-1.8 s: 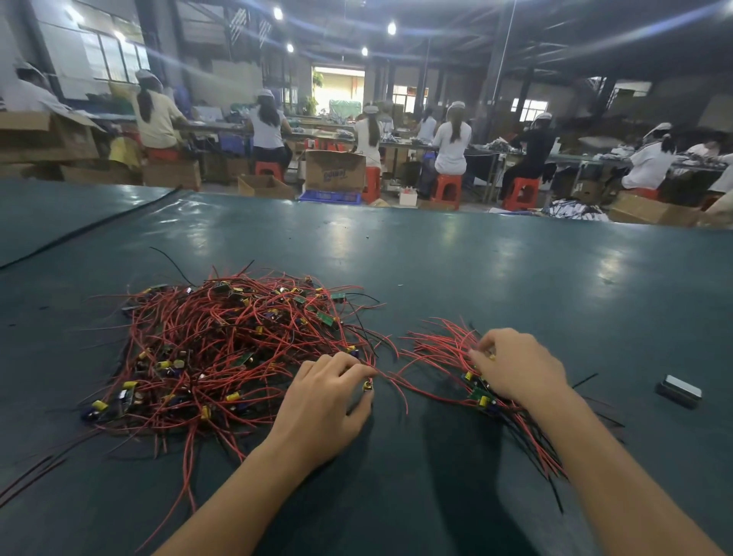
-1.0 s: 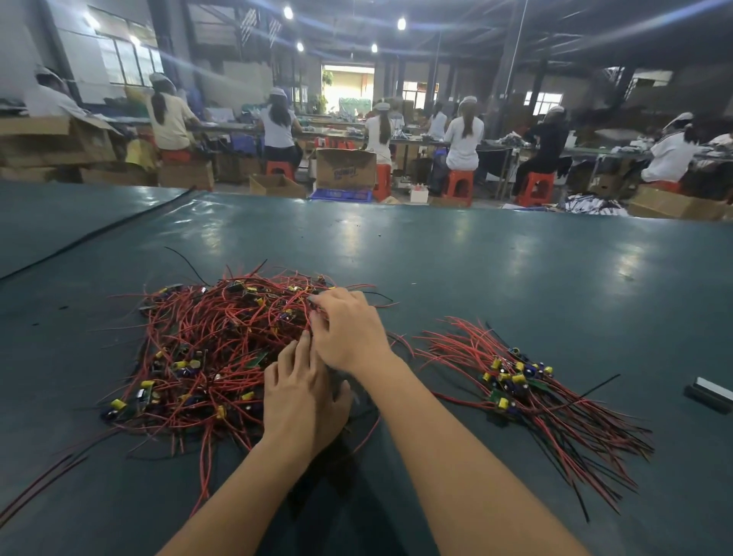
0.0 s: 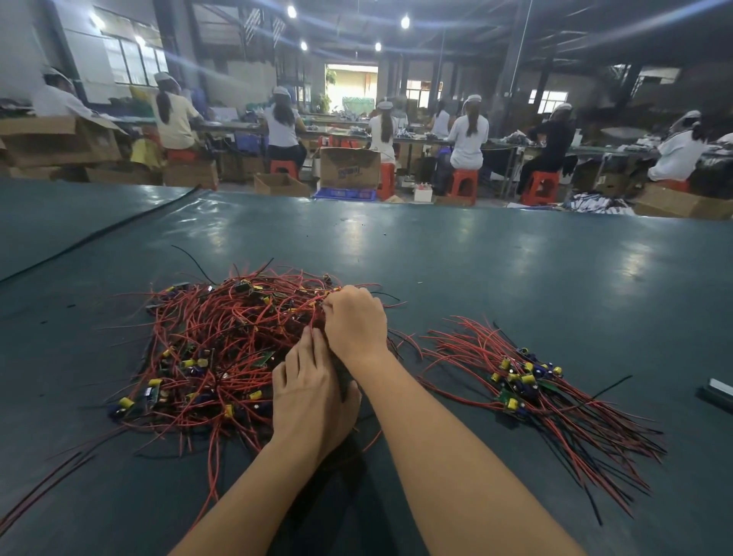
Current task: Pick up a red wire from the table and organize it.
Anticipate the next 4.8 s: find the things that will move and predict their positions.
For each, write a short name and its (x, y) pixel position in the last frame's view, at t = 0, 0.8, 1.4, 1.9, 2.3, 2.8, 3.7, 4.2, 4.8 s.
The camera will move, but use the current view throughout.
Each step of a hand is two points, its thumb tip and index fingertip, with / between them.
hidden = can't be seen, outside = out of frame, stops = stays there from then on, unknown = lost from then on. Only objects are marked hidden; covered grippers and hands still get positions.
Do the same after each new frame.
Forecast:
red wire with small circuit board: hidden hidden (385, 358) (401, 354) (454, 325) (391, 346) (393, 346) (402, 358) (399, 358)
left hand: (355, 374)/(311, 318) (373, 355)/(346, 323) (339, 323)/(355, 317) (336, 328)/(327, 311) (326, 331)/(319, 295) (381, 336)/(398, 345) (385, 348)/(403, 337) (395, 354)/(402, 348) (394, 357)/(403, 355)
right hand: (333, 296)/(329, 301) (379, 360)/(375, 355) (399, 358)/(390, 371) (385, 353)/(381, 362) (443, 325)/(453, 310) (379, 378)/(377, 328) (407, 343)/(401, 357) (405, 346)/(391, 356) (394, 350)/(389, 361)

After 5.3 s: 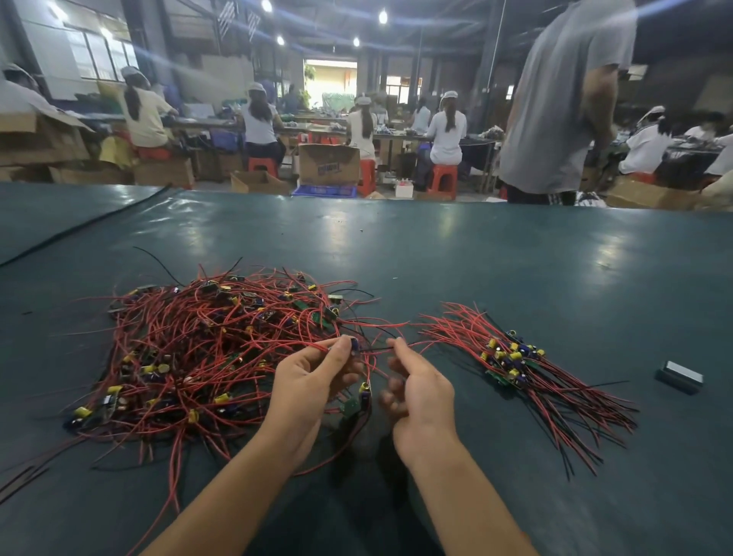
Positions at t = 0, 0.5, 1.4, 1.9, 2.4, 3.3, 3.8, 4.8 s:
red wire with small circuit board: (354, 345) (351, 343) (347, 342) (357, 346) (302, 316) (339, 361) (373, 334) (346, 353)
left hand: (349, 342)/(357, 344) (344, 340)/(360, 342) (340, 333)/(348, 341) (352, 338)/(363, 343) (293, 309)/(312, 318) (330, 328)/(362, 384) (377, 355)/(375, 382) (352, 342)/(336, 385)
right hand: (385, 342)/(381, 348) (428, 323)/(423, 325) (427, 321)/(422, 331) (378, 335)/(370, 344) (489, 324)/(479, 327) (356, 335)/(345, 349) (395, 325)/(383, 334) (413, 325)/(412, 337)

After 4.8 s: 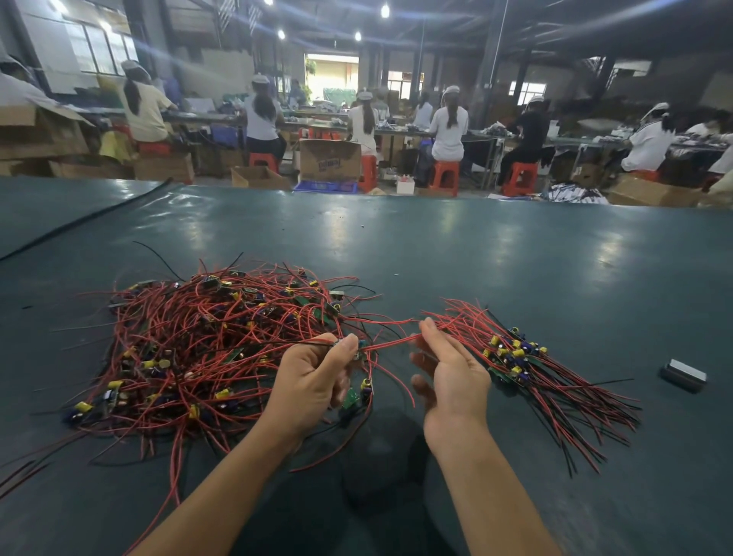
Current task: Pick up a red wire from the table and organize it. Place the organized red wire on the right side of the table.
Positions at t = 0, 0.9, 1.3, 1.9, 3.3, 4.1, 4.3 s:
red wire with small circuit board: (348, 350) (353, 346) (350, 345) (350, 339) (512, 339) hidden hidden
red wire with small circuit board: (350, 400) (350, 400) (350, 400) (350, 400) (341, 396) (369, 360) (379, 357)
left hand: (354, 338)/(339, 381) (358, 338)/(355, 378) (360, 337)/(356, 381) (367, 342)/(364, 345) (369, 393)/(353, 375) (372, 365)/(370, 341) (377, 369)/(353, 378)
right hand: (416, 321)/(415, 334) (384, 323)/(364, 338) (403, 323)/(399, 331) (354, 328)/(333, 354) (488, 329)/(505, 316) (380, 339)/(372, 341) (391, 339)/(385, 334)

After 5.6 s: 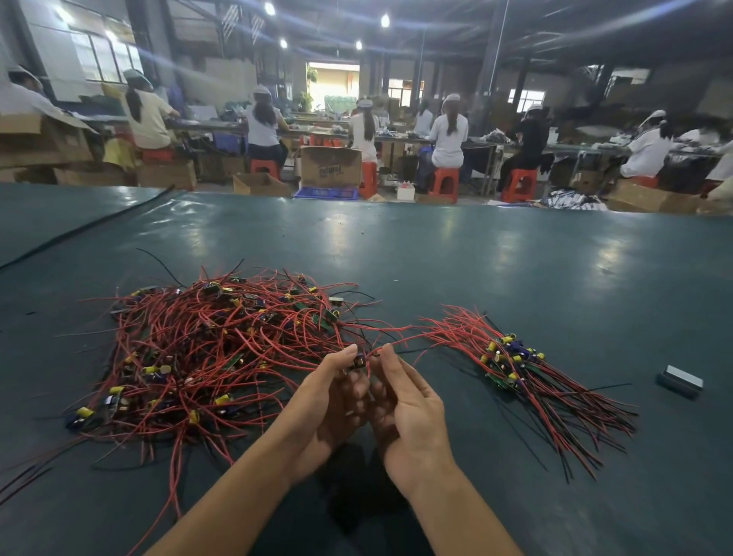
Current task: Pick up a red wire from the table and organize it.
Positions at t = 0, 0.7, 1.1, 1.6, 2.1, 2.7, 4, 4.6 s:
red wire with small circuit board: (361, 361) (368, 369) (351, 366) (360, 369) (367, 363) (369, 367) (325, 338) (327, 345)
left hand: (362, 348)/(368, 377) (369, 360)/(383, 377) (343, 355)/(356, 374) (356, 357)/(354, 389) (373, 352)/(386, 373) (371, 359)/(369, 384) (321, 327)/(333, 340) (327, 321)/(342, 351)
right hand: (374, 352)/(366, 358) (365, 357)/(357, 369) (412, 337)/(413, 343) (442, 331)/(441, 334) (429, 324)/(411, 343) (360, 351)/(356, 359) (426, 330)/(421, 335) (379, 340)/(358, 354)

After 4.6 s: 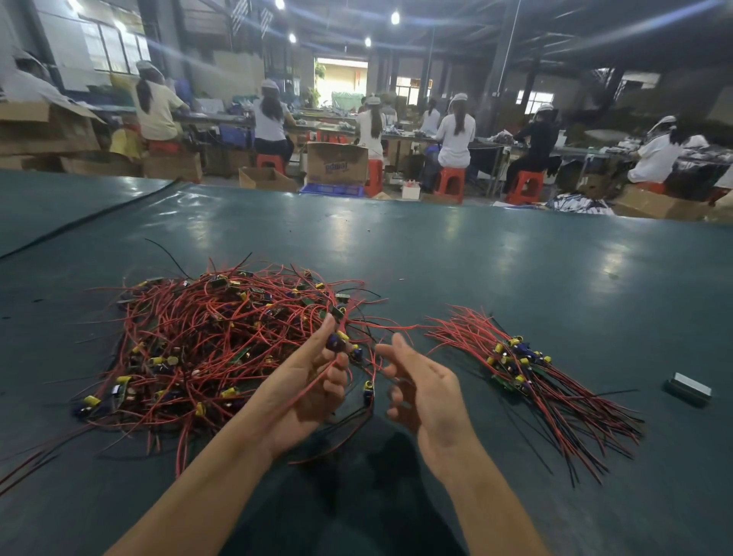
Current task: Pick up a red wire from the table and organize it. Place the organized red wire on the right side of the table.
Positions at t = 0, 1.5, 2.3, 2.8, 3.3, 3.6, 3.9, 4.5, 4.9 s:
red wire with small circuit board: (337, 342) (348, 354) (345, 349) (340, 347) (352, 350) (357, 353) (338, 342) (358, 357) (465, 312)
left hand: (338, 318)/(352, 349) (356, 338)/(351, 390) (340, 330)/(333, 381) (347, 332)/(342, 381) (366, 340)/(359, 387) (371, 342)/(362, 391) (352, 331)/(349, 374) (375, 385)/(356, 367) (352, 383)/(349, 370)
right hand: (390, 338)/(368, 352) (405, 338)/(403, 353) (433, 338)/(428, 341) (429, 322)/(398, 338) (410, 331)/(405, 345) (450, 329)/(440, 335) (455, 324)/(420, 337) (355, 356)/(351, 363) (459, 300)/(452, 308)

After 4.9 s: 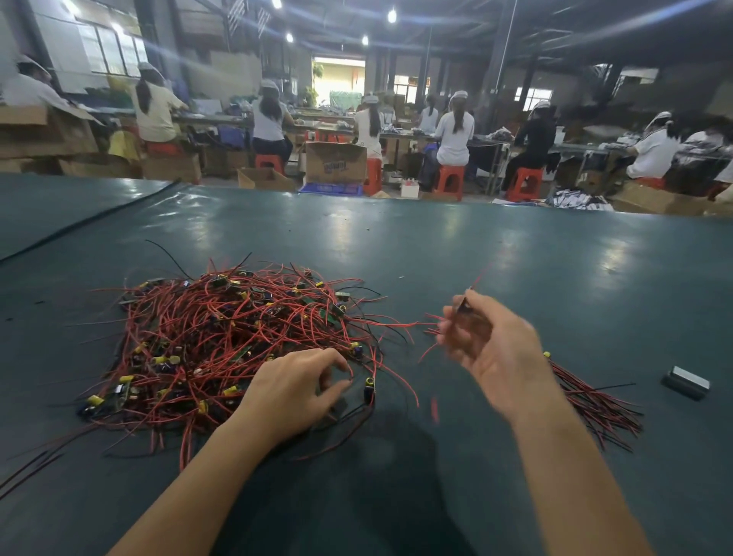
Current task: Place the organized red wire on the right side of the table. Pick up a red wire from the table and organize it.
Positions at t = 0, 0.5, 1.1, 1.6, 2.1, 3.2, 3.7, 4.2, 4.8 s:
red wire with small circuit board: (463, 307) (502, 345) (496, 356) stops
red wire with small circuit board: (369, 389) (367, 390) (379, 357) (371, 357) (362, 356) (361, 358) (364, 362) (369, 353) (372, 359)
left hand: (353, 379)/(349, 367) (387, 402)/(382, 363) (381, 359)/(390, 338) (372, 361)/(395, 360) (357, 332)/(375, 375) (365, 341)/(354, 375) (372, 347)/(357, 382) (375, 341)/(381, 363) (377, 347)/(373, 375)
right hand: (457, 296)/(450, 304) (500, 340)/(512, 336) (389, 322)/(377, 363) (385, 333)/(367, 339) (376, 335)/(362, 351) (418, 331)/(412, 337) (454, 336)/(440, 336) (444, 320)/(430, 332) (393, 339)/(396, 355)

